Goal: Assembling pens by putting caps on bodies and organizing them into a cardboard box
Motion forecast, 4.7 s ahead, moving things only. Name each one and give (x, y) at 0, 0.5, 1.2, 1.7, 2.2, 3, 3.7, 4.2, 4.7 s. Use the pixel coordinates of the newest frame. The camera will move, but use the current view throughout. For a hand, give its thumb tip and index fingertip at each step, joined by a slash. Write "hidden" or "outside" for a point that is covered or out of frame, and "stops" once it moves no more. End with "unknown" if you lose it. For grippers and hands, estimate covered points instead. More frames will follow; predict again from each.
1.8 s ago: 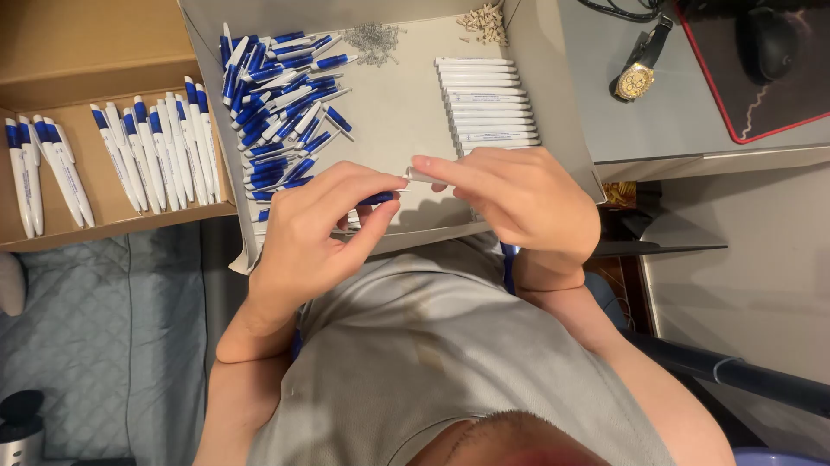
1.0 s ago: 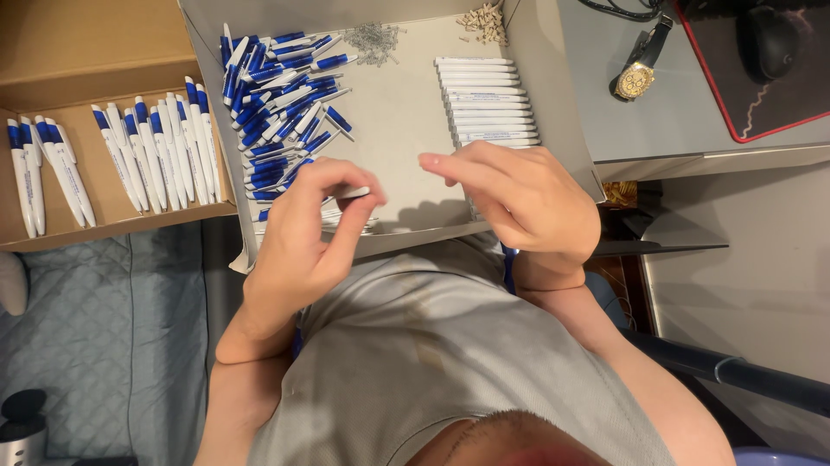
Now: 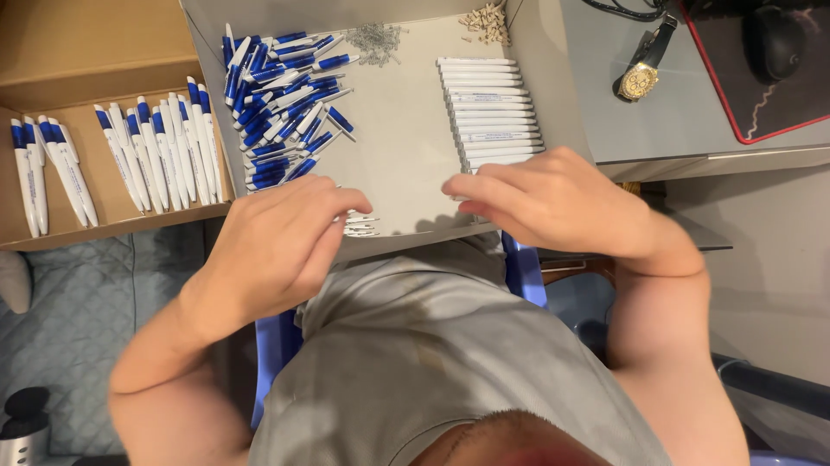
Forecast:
blue and white pen cap: (381, 213) (393, 223) (357, 229) (317, 223) hidden hidden hidden hidden hidden
white pen barrel: hidden (423, 212) (403, 200) (419, 173) hidden hidden hidden hidden hidden
thin white ink refill: hidden (409, 210) (387, 205) (373, 189) (360, 189) (314, 218) (310, 219) (309, 219) hidden
left hand: (334, 211)/(359, 210) (405, 213)/(385, 214) (375, 207)/(349, 214) (331, 202)/(301, 214) (300, 204)/(264, 223) (251, 212)/(224, 234) (263, 216)/(218, 233) (263, 220)/(216, 233) (282, 214)/(257, 201)
right hand: (474, 195)/(461, 188) (469, 194)/(431, 195) (469, 182)/(413, 188) (430, 169)/(442, 164) (446, 150)/(453, 147) (417, 26)/(410, 25) unknown

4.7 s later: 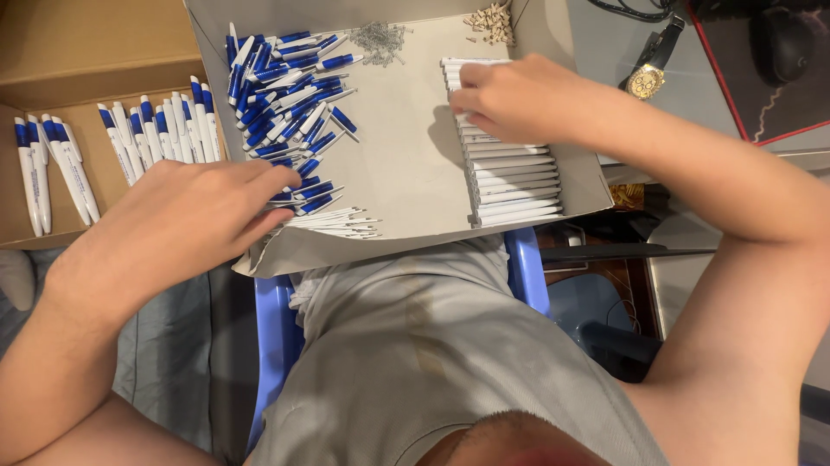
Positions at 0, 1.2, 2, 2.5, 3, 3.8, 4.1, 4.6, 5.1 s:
blue and white pen cap: hidden hidden (381, 171) (401, 164) (402, 169) (404, 152) (413, 161) (411, 165) (417, 152)
left hand: (287, 213)/(262, 200) (257, 206)/(321, 175) (328, 162)/(373, 159) (379, 158)/(413, 162) (380, 164)/(413, 163) (362, 152)/(361, 155) (377, 164)/(405, 148) (366, 167)/(399, 157) (404, 157)/(418, 133)
right hand: (474, 114)/(470, 107) (485, 164)/(487, 151) (432, 155)/(402, 156) (432, 180)/(398, 190) (424, 183)/(385, 181) (417, 163)/(399, 184) (417, 180)/(393, 188) (412, 178)/(402, 197) (414, 173)/(401, 183)

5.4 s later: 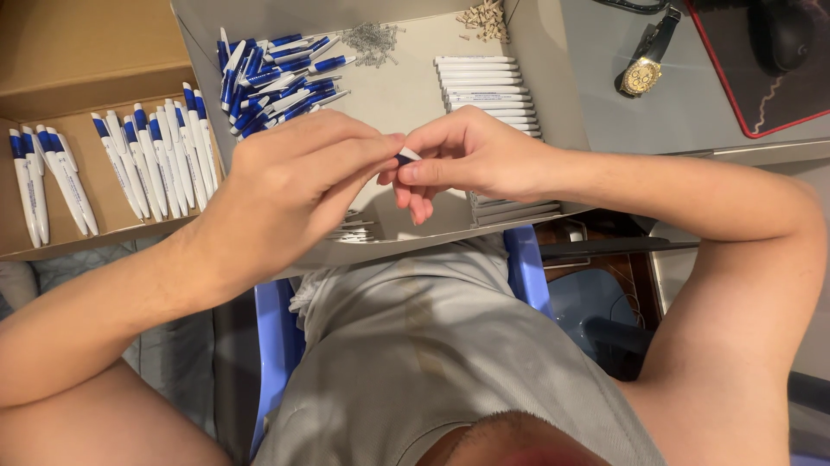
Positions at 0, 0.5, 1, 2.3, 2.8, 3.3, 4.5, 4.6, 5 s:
blue and white pen cap: (407, 157) (403, 162) (388, 159) hidden hidden hidden hidden hidden hidden
left hand: (381, 163)/(402, 144) (381, 168)/(393, 151) (368, 161)/(362, 150) (229, 107)/(240, 113) (218, 97)/(234, 105) (231, 91)/(238, 97) (110, 145)/(63, 133) (98, 148)/(58, 135) (109, 159)/(86, 151)
right hand: (402, 178)/(392, 196) (402, 183)/(386, 199) (403, 179)/(394, 201) (468, 12)/(504, 25) (454, 73)/(478, 74) (501, 141)/(460, 165) (499, 139)/(496, 151) stops

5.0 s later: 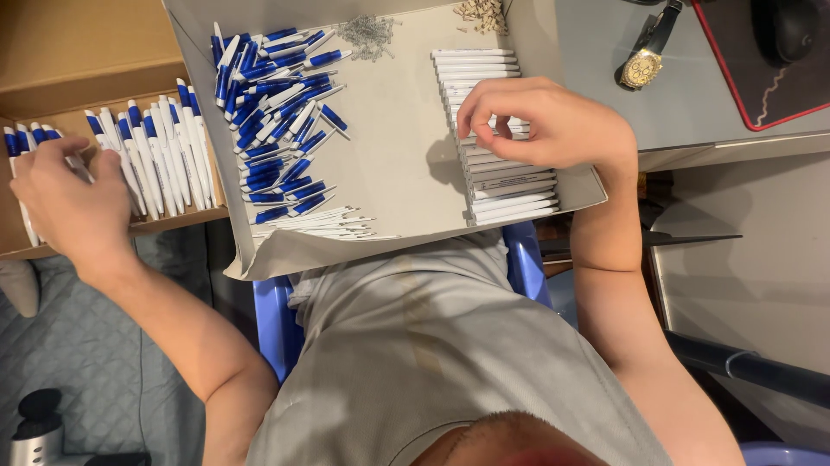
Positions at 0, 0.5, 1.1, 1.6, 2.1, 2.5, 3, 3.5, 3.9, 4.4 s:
assembled white pen with blue cap: (78, 167) (85, 163) (96, 157) (96, 157) (84, 148) (45, 127) (95, 119) (319, 124) (360, 135) (387, 137)
left hand: (104, 155)/(82, 146) (84, 174)/(83, 145) (81, 185)/(82, 153) (86, 181)/(88, 160) (77, 176)/(67, 150) (48, 157)/(43, 132) (147, 122)/(71, 105) (343, 132)/(314, 121) (362, 143)/(363, 141) (352, 155)/(379, 135)
right hand: (491, 133)/(491, 145) (487, 133)/(493, 147) (491, 135)/(494, 149) (493, 135)/(491, 150) (488, 136)/(496, 150) (476, 146)/(492, 147) (475, 148)/(497, 150) (478, 146)/(504, 146) (481, 138)/(491, 150) (485, 143)/(488, 162)

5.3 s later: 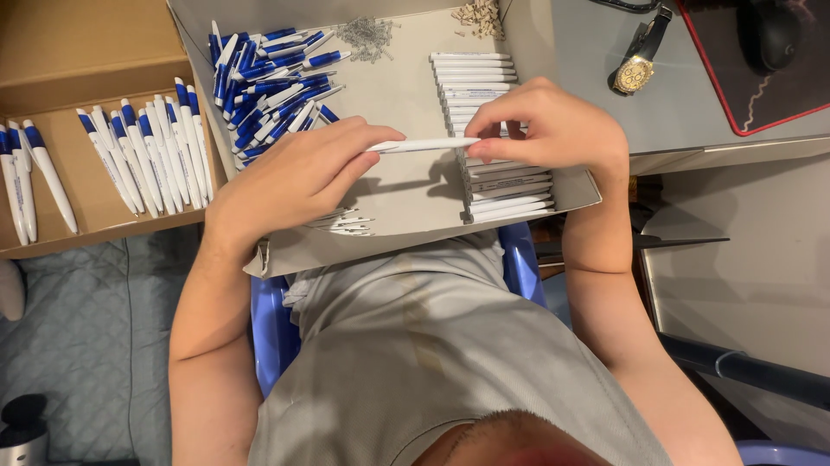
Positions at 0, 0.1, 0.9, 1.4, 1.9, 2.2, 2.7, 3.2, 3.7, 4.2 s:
assembled white pen with blue cap: (409, 146) (409, 147) (411, 163) (414, 158) stops
left hand: (374, 155)/(399, 143) (374, 156)/(399, 143) (355, 188)/(367, 166) (366, 185)/(372, 166) (365, 187)/(374, 181) (365, 181)/(370, 188) (361, 172)/(378, 158) (363, 177)/(370, 157) (362, 171)/(373, 161) (361, 171)/(375, 170)
right hand: (471, 151)/(471, 149) (469, 151)/(474, 153) (475, 146)/(484, 163) (481, 133)/(495, 160) (479, 142)/(487, 155) (477, 143)/(484, 151) (475, 149)/(489, 151) (477, 133)/(486, 160) (475, 135)/(484, 158) (474, 144)/(481, 153)

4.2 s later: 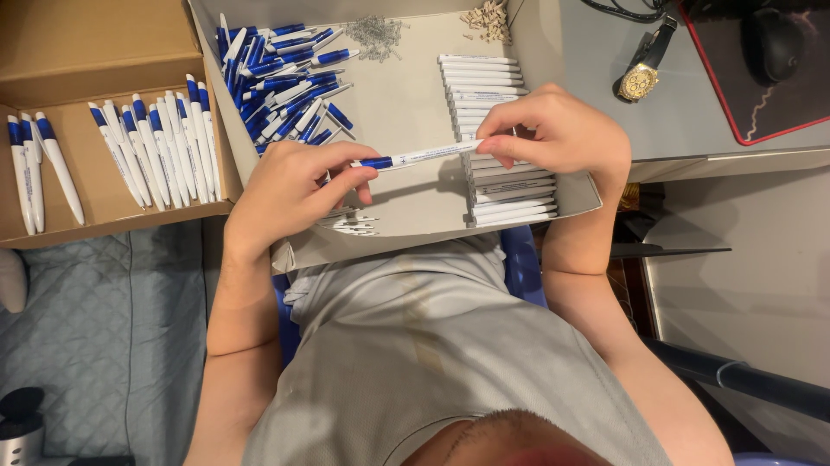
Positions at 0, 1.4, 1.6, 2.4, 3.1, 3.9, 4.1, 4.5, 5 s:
left hand: (370, 169)/(383, 169) (371, 171)/(377, 154) (373, 172)/(376, 156) (373, 172)/(378, 170) (370, 169)/(386, 151) (377, 181)/(372, 154) (377, 178)/(372, 157) (376, 177)/(373, 161) (376, 174)/(377, 167)
right hand: (481, 145)/(487, 155) (486, 126)/(505, 156) (485, 127)/(510, 159) (481, 142)/(492, 142) (479, 150)/(499, 137) (483, 133)/(504, 162) (484, 132)/(508, 163) (484, 136)/(504, 159) (480, 146)/(495, 151)

